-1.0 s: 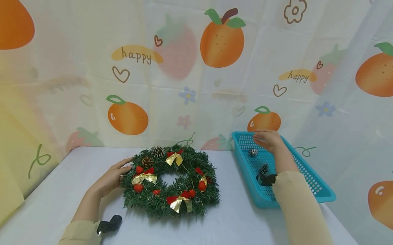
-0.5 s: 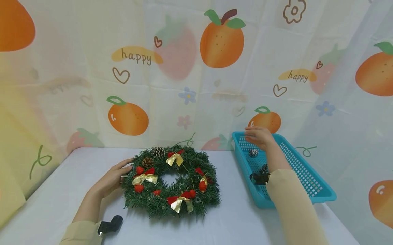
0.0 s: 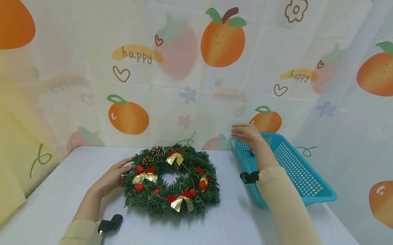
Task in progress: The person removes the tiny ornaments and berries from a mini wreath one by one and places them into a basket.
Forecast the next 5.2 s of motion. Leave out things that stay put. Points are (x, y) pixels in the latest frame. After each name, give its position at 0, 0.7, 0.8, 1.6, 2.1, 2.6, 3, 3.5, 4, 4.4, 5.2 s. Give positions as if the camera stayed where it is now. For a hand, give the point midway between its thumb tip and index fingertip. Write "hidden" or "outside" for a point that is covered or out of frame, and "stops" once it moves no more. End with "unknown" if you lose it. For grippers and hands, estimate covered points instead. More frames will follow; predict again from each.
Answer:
right hand: (229, 127) (203, 127) (199, 127) (179, 132) (167, 135) (159, 140) (158, 144) (155, 148) (155, 148) (155, 146) (161, 140)

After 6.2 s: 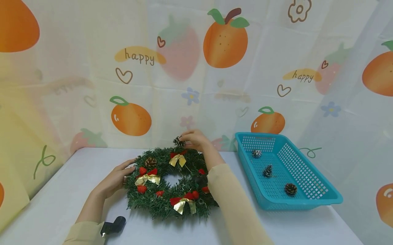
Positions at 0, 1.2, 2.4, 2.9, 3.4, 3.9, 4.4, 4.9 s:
white-tipped pine cone: (179, 142) (207, 141) (231, 139) (241, 139) (247, 138) (258, 146) (257, 153) (256, 156)
right hand: (177, 137) (206, 137) (229, 134) (240, 134) (247, 133) (258, 141) (256, 147) (254, 150)

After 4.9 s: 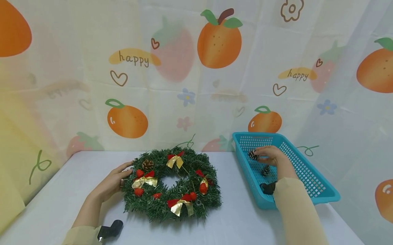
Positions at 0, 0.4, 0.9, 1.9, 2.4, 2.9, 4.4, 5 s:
right hand: (251, 150) (252, 149) (252, 148) (247, 135) (239, 132) (229, 131) (187, 135) (172, 140)

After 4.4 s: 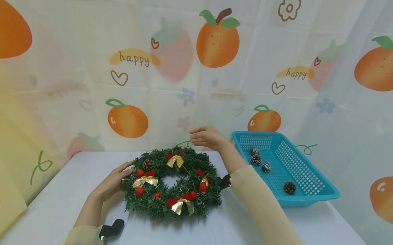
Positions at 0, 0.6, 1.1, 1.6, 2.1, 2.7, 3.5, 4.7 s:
right hand: (187, 134) (172, 138) (157, 143) (149, 148) (146, 152) (145, 157) (142, 161) (142, 162)

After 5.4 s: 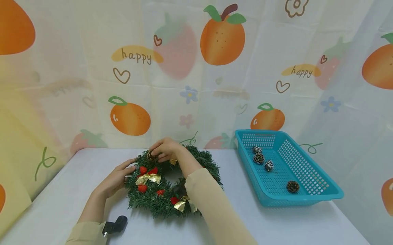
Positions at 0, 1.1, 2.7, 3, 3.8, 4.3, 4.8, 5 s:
golden-brown pine cone: (152, 156) (167, 146) (200, 141) (207, 140) (226, 138) (238, 138) (250, 140) (254, 142)
right hand: (147, 152) (163, 141) (197, 136) (203, 136) (221, 133) (234, 133) (247, 134) (250, 136)

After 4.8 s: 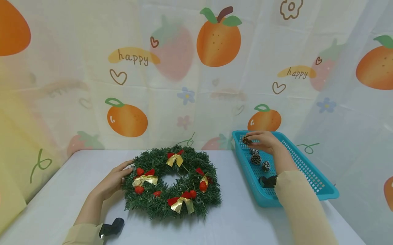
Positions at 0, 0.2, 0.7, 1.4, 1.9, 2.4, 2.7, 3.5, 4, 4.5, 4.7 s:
golden-brown pine cone: (247, 140) (250, 142) (254, 149) (253, 154) (246, 156) stops
right hand: (244, 135) (247, 137) (250, 143) (251, 147) (251, 146) (252, 141) (253, 138) (245, 128) (234, 132) (226, 139) (222, 143)

